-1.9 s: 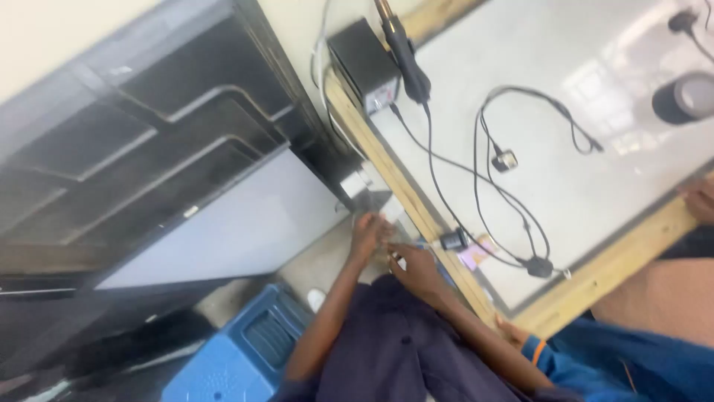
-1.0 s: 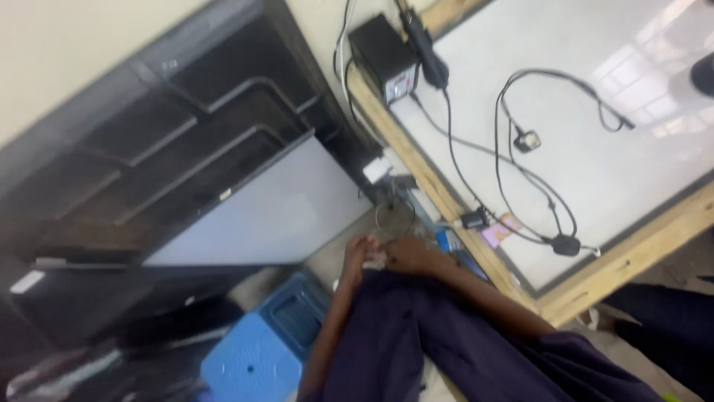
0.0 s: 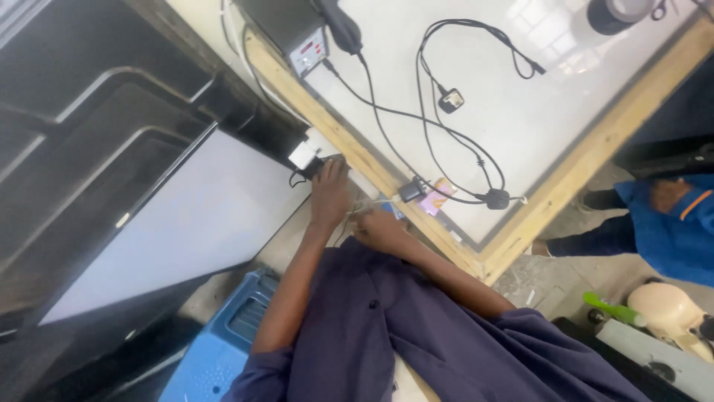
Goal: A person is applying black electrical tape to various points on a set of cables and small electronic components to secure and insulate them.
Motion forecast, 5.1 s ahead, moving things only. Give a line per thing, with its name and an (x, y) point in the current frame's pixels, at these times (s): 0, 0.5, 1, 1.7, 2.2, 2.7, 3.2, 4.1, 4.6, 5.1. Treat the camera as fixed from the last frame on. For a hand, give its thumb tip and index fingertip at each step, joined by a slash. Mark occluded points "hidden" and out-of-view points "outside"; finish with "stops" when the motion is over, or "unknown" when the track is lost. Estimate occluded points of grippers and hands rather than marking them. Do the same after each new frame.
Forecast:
blue-handled scissors: (664, 7) (664, 7) (664, 7) (664, 7) (647, 41) (498, 132) (318, 230) (361, 220) (385, 184) (383, 205)
thin white cable: (357, 207) (362, 206) (377, 202) (377, 202) (377, 202) (377, 202) (305, 212) (320, 218) (333, 208) (350, 218)
left hand: (342, 187)/(348, 171) (344, 182)/(346, 175) (338, 190)/(342, 178) (328, 201)/(335, 204) (334, 197)/(340, 198) (357, 194)/(360, 190) (317, 235)/(313, 198) (363, 211)/(368, 210) (357, 195)/(358, 192) (342, 180)/(344, 188)
right hand: (353, 234)/(357, 230) (354, 236)/(357, 227) (471, 193)/(456, 196) (621, 41)/(648, 22) (622, 72)/(628, 60) (509, 164)/(507, 156) (343, 245)/(343, 236) (359, 234)/(367, 214) (381, 203)/(390, 190) (392, 218)/(394, 201)

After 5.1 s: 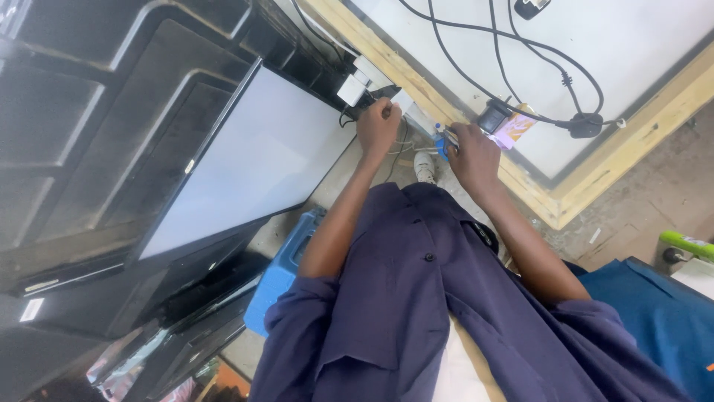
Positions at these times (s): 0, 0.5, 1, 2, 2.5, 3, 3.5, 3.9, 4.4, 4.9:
blue-handled scissors: (443, 133) (431, 120) (424, 110) (420, 112) (439, 127) (427, 96) (417, 90) stops
short piece of black tape: hidden hidden hidden hidden hidden hidden hidden (418, 87) (413, 83) (421, 71)
left hand: (394, 109)/(396, 118) (397, 111)/(400, 118) (399, 110)/(403, 117) (393, 114)/(397, 121) (391, 110)/(396, 116) (389, 114)/(394, 122) (409, 104)/(411, 105) (411, 103)/(407, 105) (416, 97)/(408, 112) (422, 96)/(414, 108)
right hand: (450, 148)/(453, 130) (439, 140)/(446, 128) (438, 125)/(442, 117) (435, 127)/(439, 123) (447, 150)/(459, 134) (440, 106)/(448, 100) (413, 107)/(422, 100) (416, 95)/(426, 93) (425, 89)/(437, 90) (425, 71)/(436, 72)

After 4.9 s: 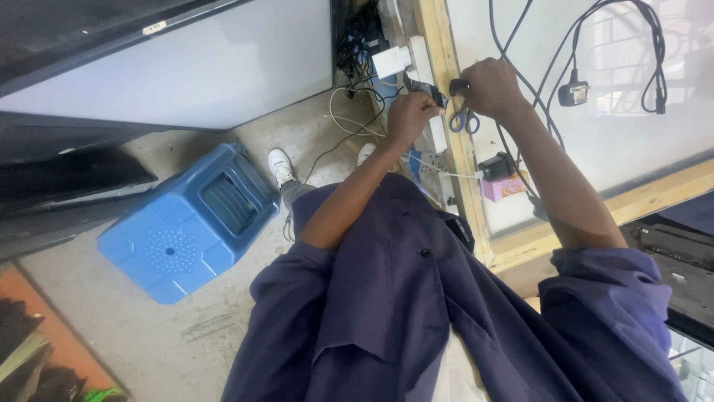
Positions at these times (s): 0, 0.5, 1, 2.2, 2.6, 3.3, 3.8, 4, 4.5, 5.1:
short piece of black tape: (459, 86) (483, 76) (487, 162) (433, 186) (436, 186) (441, 180) (428, 191) (426, 193) (425, 194) (435, 186)
left hand: (447, 109)/(434, 115) (447, 101)/(422, 112) (442, 97)/(438, 119) (436, 89)/(441, 96) (438, 104)/(451, 97) (436, 102)/(456, 102) (404, 107)/(396, 92) (412, 101)/(401, 71) (414, 96)/(412, 67) (417, 89)/(403, 90)
right hand: (462, 88)/(470, 95) (478, 83)/(474, 82) (471, 159)/(472, 161) (418, 185)/(419, 188) (423, 183)/(426, 191) (428, 177)/(427, 180) (418, 190)/(415, 195) (410, 191)/(419, 206) (411, 194)/(413, 195) (421, 185)/(423, 190)

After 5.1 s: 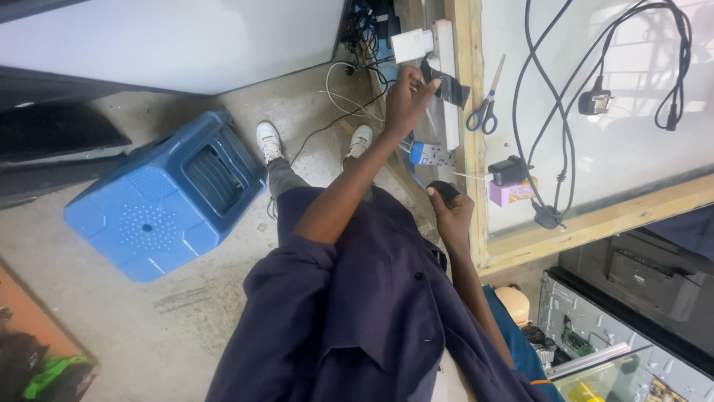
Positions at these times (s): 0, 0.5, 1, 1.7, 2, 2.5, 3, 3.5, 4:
short piece of black tape: (444, 190) (431, 195) (428, 195) (428, 197) (426, 197) (420, 197) (420, 196) (416, 168) (313, 130)
left hand: (436, 83)/(419, 81) (441, 97)/(438, 101) (442, 97)/(438, 103) (427, 81)/(424, 79) (415, 99)/(426, 79) (418, 106)/(427, 74) (427, 104)/(426, 103) (412, 174)/(418, 156) (306, 129)/(303, 132)
right hand: (429, 187)/(430, 192) (419, 190)/(417, 192) (417, 192)/(416, 192) (418, 192)/(414, 195) (415, 194)/(414, 195) (408, 195)/(407, 194) (407, 193)/(408, 193) (407, 174)/(404, 170) (482, 126)/(482, 128)

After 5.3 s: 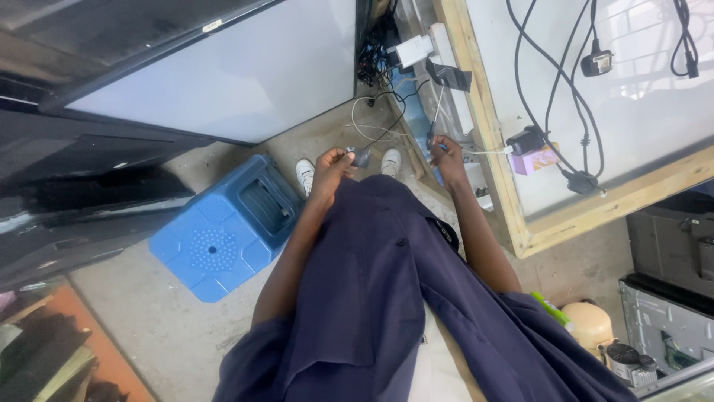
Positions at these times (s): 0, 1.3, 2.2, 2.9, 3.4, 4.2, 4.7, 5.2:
blue-handled scissors: (432, 134) (434, 128) (438, 113) (438, 112) (438, 112) (436, 119) (440, 110) (440, 110)
short piece of black tape: (357, 157) (337, 138) (315, 160) (313, 162) (314, 160) (418, 94) (427, 89) (430, 88)
left hand: (353, 155)/(353, 158) (332, 128)/(335, 132) (309, 154)/(316, 157) (308, 155)/(313, 159) (308, 154)/(314, 157) (437, 92)/(412, 94) (446, 87)/(430, 89) (447, 89)/(435, 90)
right hand: (433, 143)/(429, 143) (426, 140)/(426, 130) (428, 124)/(429, 113) (428, 122)/(429, 117) (429, 121)/(429, 118) (429, 129)/(430, 119) (431, 120)/(431, 107) (429, 121)/(433, 106)

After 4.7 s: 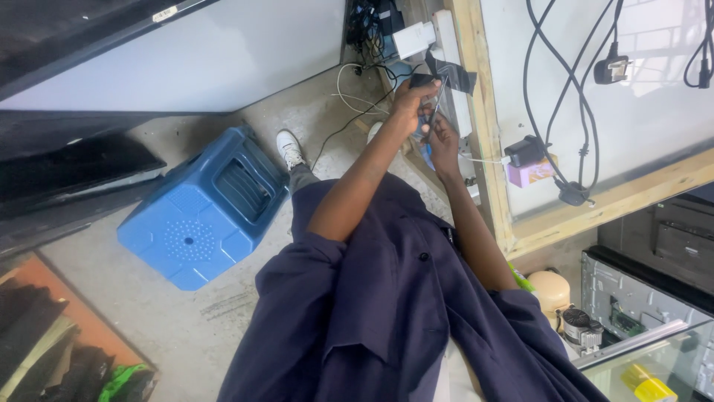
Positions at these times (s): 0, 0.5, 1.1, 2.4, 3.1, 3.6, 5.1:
blue-handled scissors: (435, 111) (435, 109) (434, 108) (433, 110) (466, 120) (499, 67) (490, 68)
right hand: (424, 121)/(426, 105) (422, 120)/(427, 102) (421, 120)/(423, 110) (422, 119)/(419, 123) (461, 135)/(464, 124) (498, 93)/(500, 98) (437, 80)/(442, 85)

